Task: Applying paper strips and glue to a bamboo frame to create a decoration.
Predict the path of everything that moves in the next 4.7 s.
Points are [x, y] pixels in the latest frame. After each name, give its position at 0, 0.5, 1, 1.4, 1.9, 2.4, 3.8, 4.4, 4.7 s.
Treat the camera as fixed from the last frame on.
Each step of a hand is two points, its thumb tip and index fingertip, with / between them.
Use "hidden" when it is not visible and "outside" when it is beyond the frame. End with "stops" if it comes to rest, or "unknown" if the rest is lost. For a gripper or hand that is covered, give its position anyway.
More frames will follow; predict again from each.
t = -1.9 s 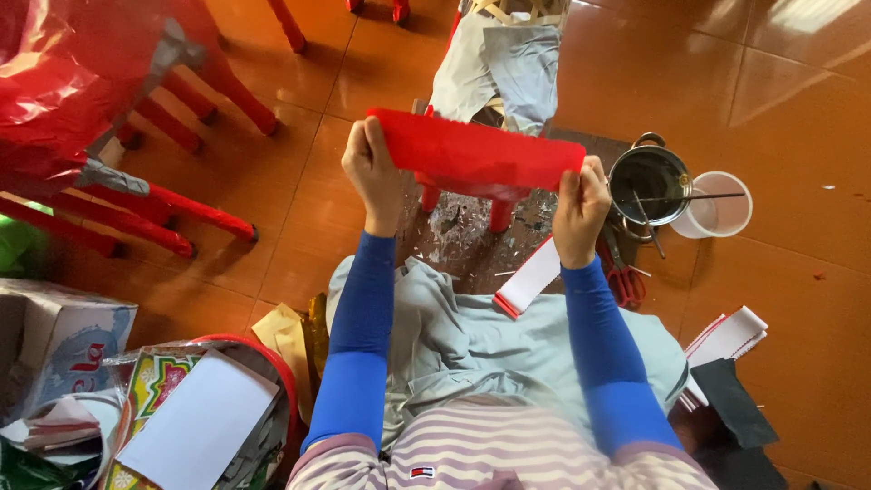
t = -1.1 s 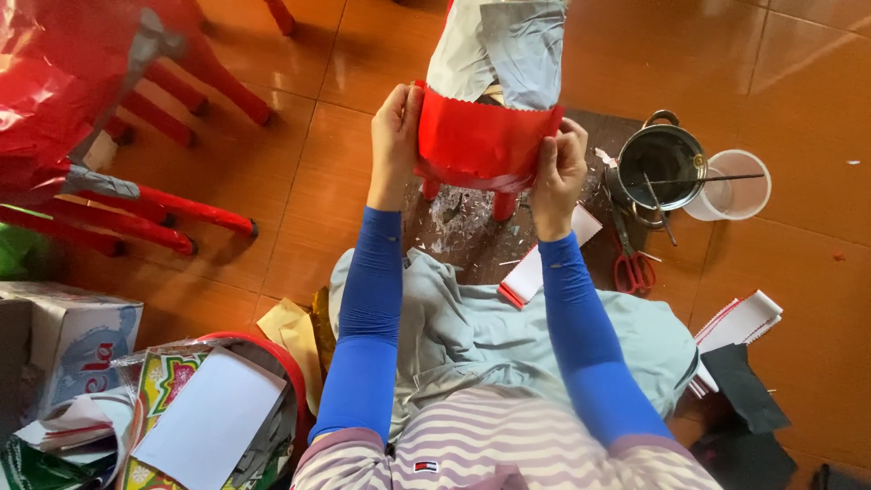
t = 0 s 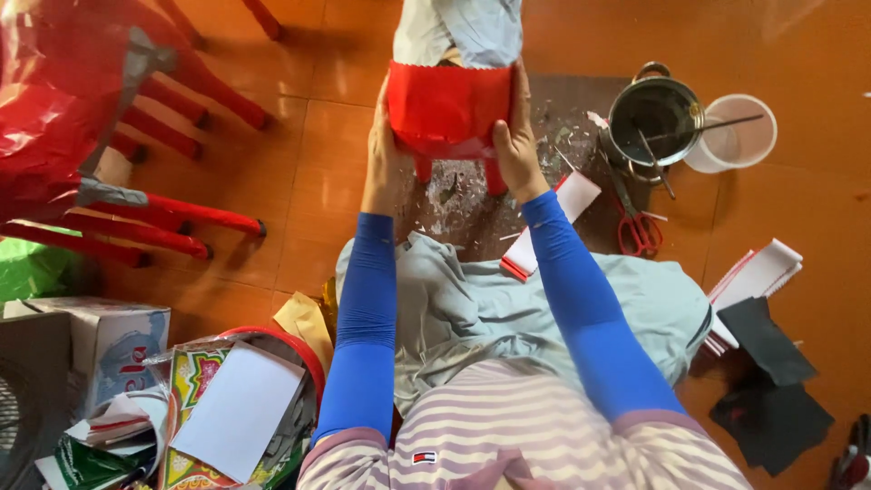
red paper strip with white back: [555, 218] [555, 218] [560, 222] [524, 234] [478, 240] [477, 239] [493, 250] [501, 232] [498, 233]
thin glue brush: [656, 163] [649, 154] [622, 165] [618, 193] [507, 238] [488, 219] [508, 227] [654, 148] [654, 148]
left hand: [386, 109]/[389, 78] [495, 247]/[494, 236] [520, 251]/[517, 247] [492, 269]/[493, 262] [477, 270]/[475, 271] [483, 274]/[486, 270] [481, 281]/[496, 281] [483, 234]/[500, 234] [489, 233]/[485, 220]
right hand: [499, 125]/[520, 64] [646, 176]/[649, 160] [613, 206]/[606, 200] [622, 206]/[605, 204] [543, 256]/[532, 248] [519, 250]/[509, 236] [531, 268]/[518, 245] [564, 219]/[566, 185] [518, 227]/[515, 222]

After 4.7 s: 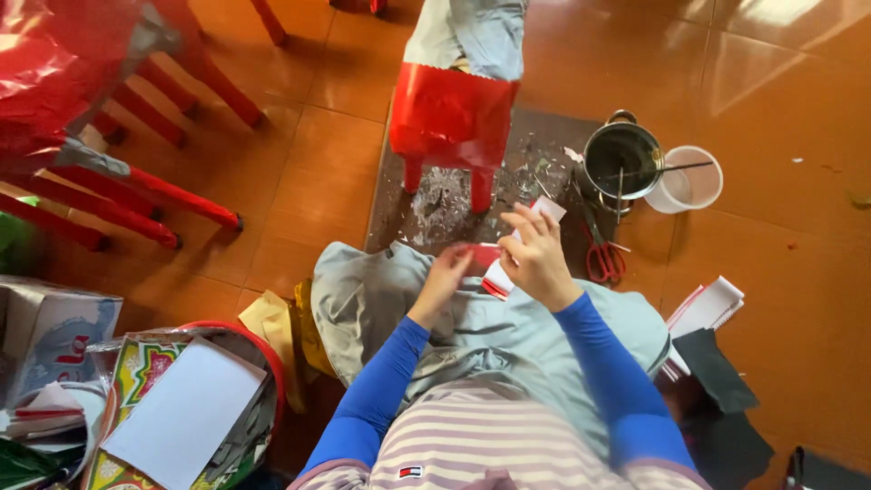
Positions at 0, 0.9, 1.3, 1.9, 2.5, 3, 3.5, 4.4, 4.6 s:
red paper strip with white back: [483, 257] [474, 60] [485, 72] [479, 84] [480, 84] [471, 78] [453, 81] stops
red paper strip with white back: [543, 215] [543, 215] [543, 215] [543, 215] [543, 215] [543, 215] [543, 215] [541, 232] [525, 230]
thin glue brush: [619, 195] [619, 195] [619, 195] [619, 195] [619, 195] [619, 195] [637, 158] [592, 187] [592, 176]
left hand: [473, 258]/[469, 246] [377, 40]/[360, 10] [394, 52]/[401, 20] [415, 74]/[423, 60] [412, 94]/[423, 74] [399, 94]/[414, 85] [401, 182]/[403, 183] [490, 260]/[484, 258] [476, 264]/[474, 259]
right hand: [504, 253]/[502, 248] [577, 66]/[561, 99] [568, 81]/[554, 120] [539, 102]/[531, 117] [542, 112]/[554, 72] [533, 112]/[539, 70] [577, 168]/[591, 155] [586, 231]/[573, 231] [592, 227]/[583, 222]

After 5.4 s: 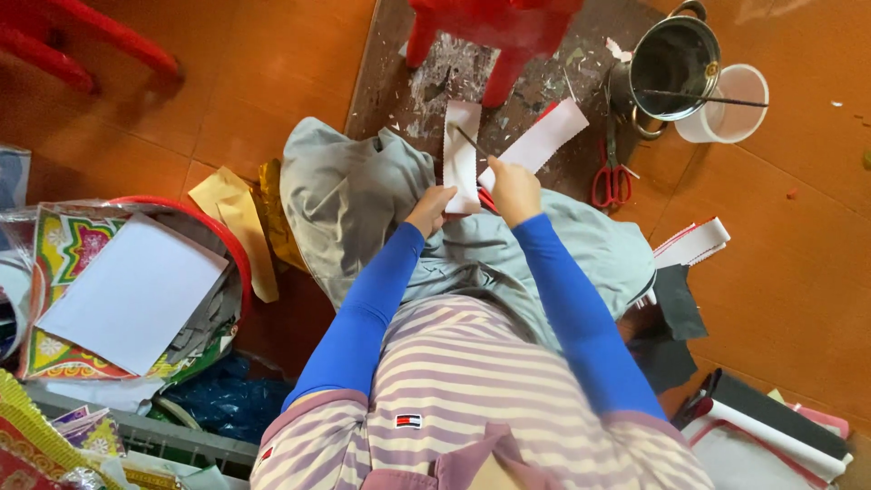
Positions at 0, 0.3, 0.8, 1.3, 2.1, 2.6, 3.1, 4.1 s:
red paper strip with white back: [461, 157] [460, 156] [466, 144] [482, 180] [489, 191] [530, 199] [621, 66] outside
thin glue brush: [474, 143] [477, 173] [476, 238] [487, 170] [676, 102] [688, 143] stops
left hand: [458, 187]/[466, 186] [457, 182]/[463, 187] [449, 179]/[461, 183] [456, 208]/[474, 214] [464, 196]/[481, 200] [506, 190]/[501, 160] [521, 9]/outside outside
right hand: [500, 172]/[488, 157] [507, 210]/[497, 192] [507, 269]/[501, 259] [508, 211]/[500, 192] [671, 128]/[688, 126] [518, 188]/[516, 175] [645, 105]/[640, 79] outside

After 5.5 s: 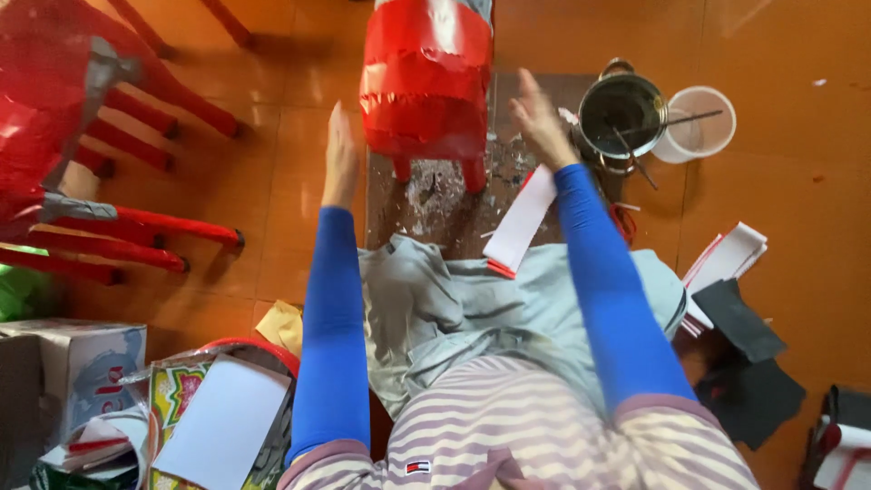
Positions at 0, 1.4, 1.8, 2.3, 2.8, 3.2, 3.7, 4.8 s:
red paper strip with white back: [523, 220] [495, 222] [474, 243] [461, 246] [474, 239] [479, 257] [514, 177] [557, 185]
thin glue brush: [634, 158] [590, 157] [544, 198] [487, 251] [506, 318] [490, 238] [554, 193] [601, 174]
left hand: [347, 119]/[346, 103] [469, 256]/[468, 253] [465, 266]/[464, 269] [469, 283]/[470, 282] [470, 280]/[481, 281] [468, 294]/[477, 296] [470, 297]/[478, 299] [473, 285]/[467, 280]
right hand: [514, 105]/[525, 70] [595, 199]/[584, 199] [556, 251]/[554, 239] [517, 292]/[507, 274] [535, 359]/[527, 346] [511, 281]/[502, 257] [569, 243]/[565, 224] [590, 216]/[592, 216]

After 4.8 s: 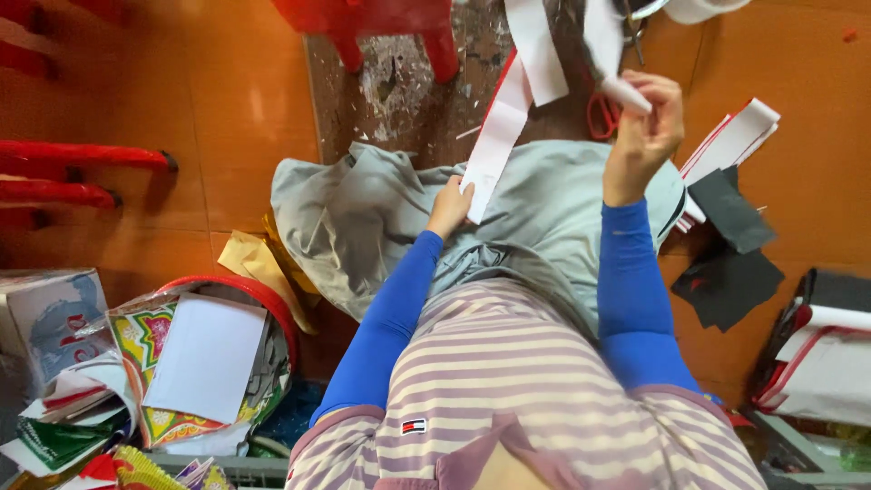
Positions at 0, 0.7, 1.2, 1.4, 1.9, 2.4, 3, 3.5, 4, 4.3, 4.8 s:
red paper strip with white back: [610, 61] [505, 145] outside outside outside outside outside stops
red paper strip with white back: [491, 161] [493, 182] stops
left hand: [475, 186]/[467, 180] [483, 152]/[485, 134] outside outside outside outside outside [379, 60]/outside [387, 51]/[387, 23] [387, 45]/[385, 16] [389, 45]/[388, 15]
right hand: [628, 98]/[632, 99] [515, 149]/[509, 127] outside outside outside outside outside outside outside outside outside

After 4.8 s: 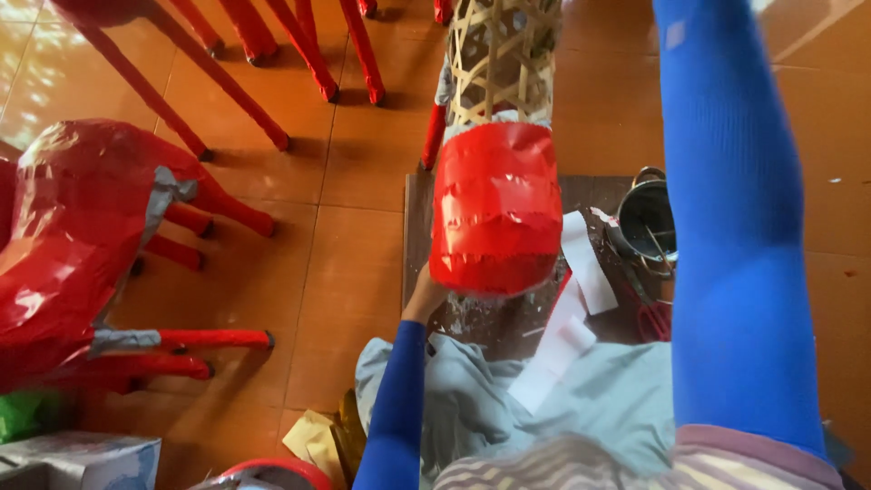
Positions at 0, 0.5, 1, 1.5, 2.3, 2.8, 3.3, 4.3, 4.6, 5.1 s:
red paper strip with white back: [551, 365] [551, 358] [553, 360] [520, 340] [510, 362] [513, 364] [516, 352] [572, 437] [594, 382] [496, 113]
thin glue brush: [656, 245] [656, 245] [658, 245] [645, 265] [545, 370] [537, 396] [585, 353] [683, 265] stops
left hand: [458, 268]/[458, 249] [469, 330]/[458, 315] [527, 385]/[513, 365] [502, 361]/[507, 355] [514, 390]/[518, 380] [518, 394]/[524, 389] [510, 382]/[522, 379] [528, 412]/[528, 397] [475, 362]/[484, 348] [410, 103]/[426, 135]
right hand: [586, 60]/[607, 10] [545, 362]/[545, 344] [643, 285]/[641, 279] [664, 306]/[669, 293] [586, 400]/[575, 386] [587, 434]/[570, 417] [660, 455]/[634, 429] [621, 435]/[610, 437] [705, 250]/[676, 255] [569, 116]/[550, 122]

